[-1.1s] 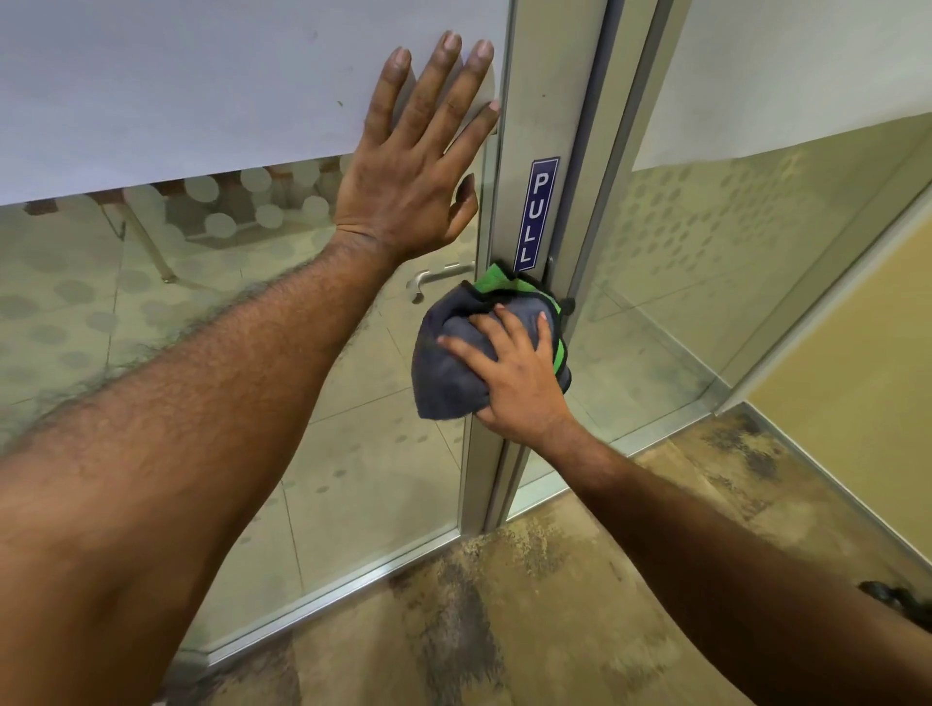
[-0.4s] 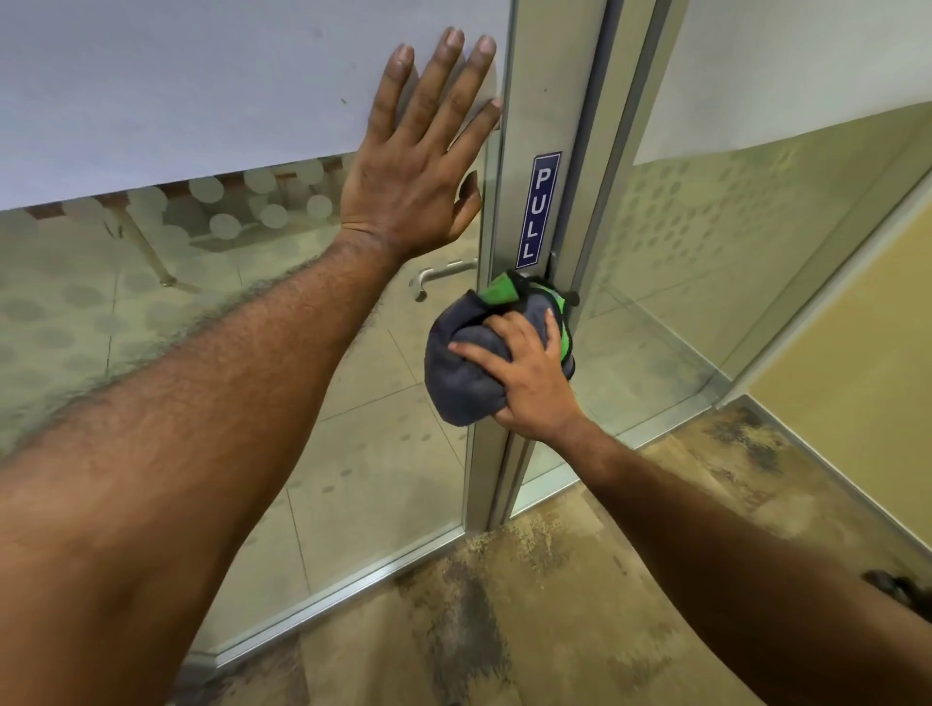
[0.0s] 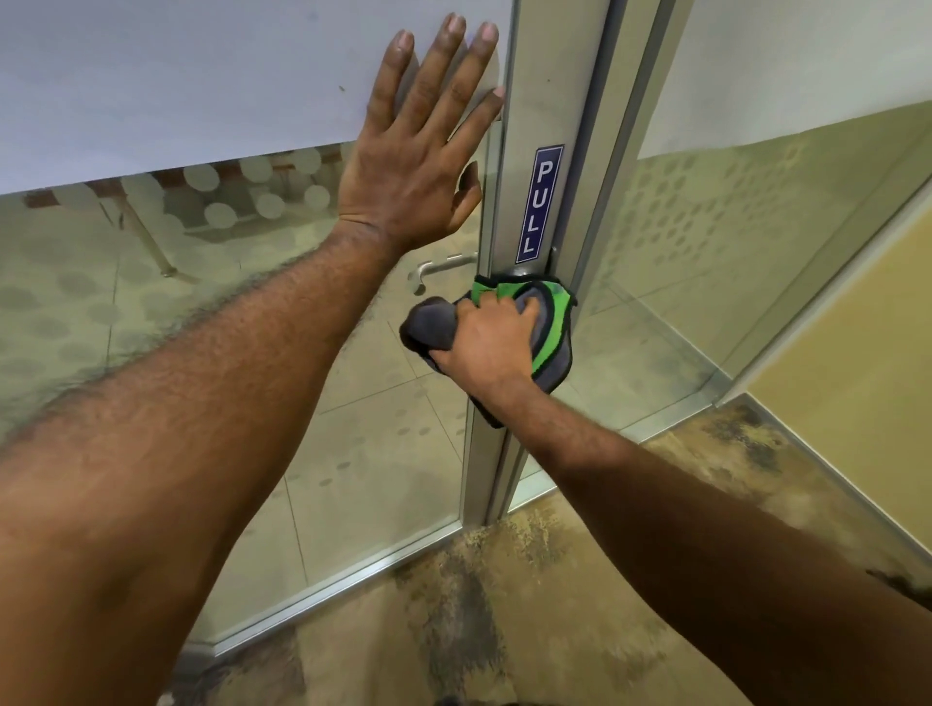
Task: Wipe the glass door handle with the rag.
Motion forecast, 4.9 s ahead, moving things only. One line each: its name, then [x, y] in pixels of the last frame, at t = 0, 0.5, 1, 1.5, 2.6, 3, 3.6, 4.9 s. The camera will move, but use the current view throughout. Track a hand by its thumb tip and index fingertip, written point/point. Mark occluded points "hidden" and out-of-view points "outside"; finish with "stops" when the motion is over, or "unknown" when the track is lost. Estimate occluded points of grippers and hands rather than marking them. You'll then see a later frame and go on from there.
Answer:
gray and green rag: [502, 335] [512, 327] [491, 315] [459, 338] [478, 338] [514, 316] [495, 338] [640, 473]
left hand: [471, 157]/[495, 64] [475, 160]/[496, 63] [474, 156]/[494, 65] [472, 158]/[494, 66] [475, 161]/[497, 68] [472, 161]/[492, 71] [474, 160]/[493, 76] [718, 391]/[695, 393]
right hand: [431, 347]/[468, 316] [500, 343]/[510, 291] [521, 298]/[534, 295] [473, 304]/[467, 325] [461, 395]/[438, 333] [504, 324]/[526, 288] [467, 370]/[499, 313] [684, 422]/[656, 427]

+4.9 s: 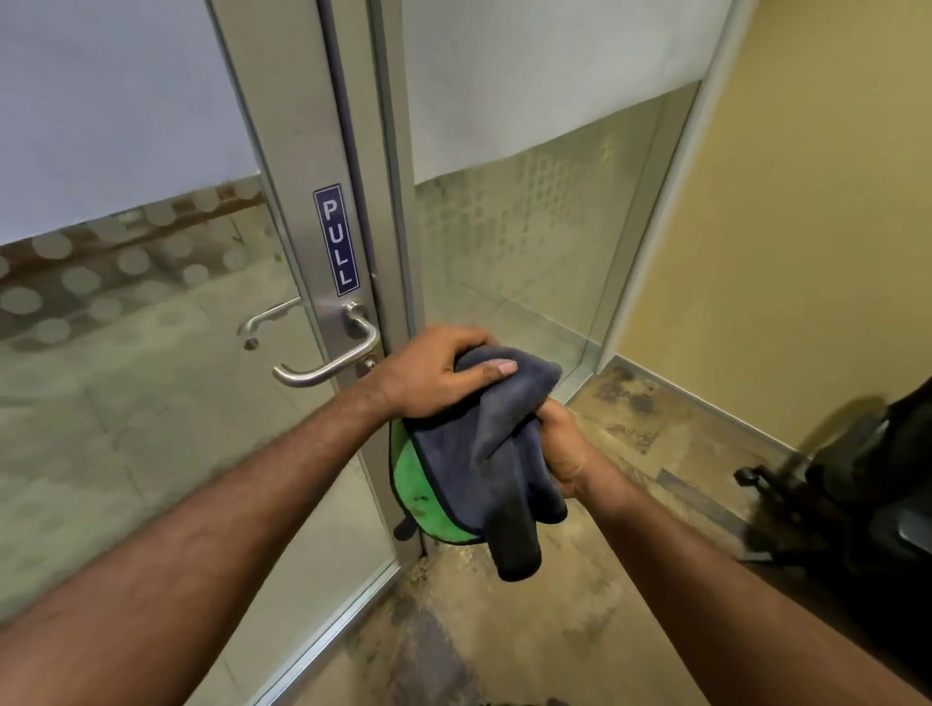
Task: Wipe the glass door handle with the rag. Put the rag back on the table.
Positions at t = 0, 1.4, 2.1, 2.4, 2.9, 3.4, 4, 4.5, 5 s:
gray and green rag: [478, 451] [614, 438] [650, 436] [671, 432] [710, 474] [796, 485] [866, 572] outside outside
left hand: [510, 361]/[502, 368] [546, 422]/[531, 392] [593, 426]/[582, 408] [631, 401]/[606, 391] [696, 452]/[675, 433] [774, 494]/[784, 453] [861, 562]/[841, 544] outside outside
right hand: [505, 395]/[483, 407] [684, 416]/[706, 395] [715, 445]/[714, 423] [726, 427]/[727, 409] [723, 465]/[737, 455] [788, 472]/[793, 462] [927, 579]/[869, 556] outside outside

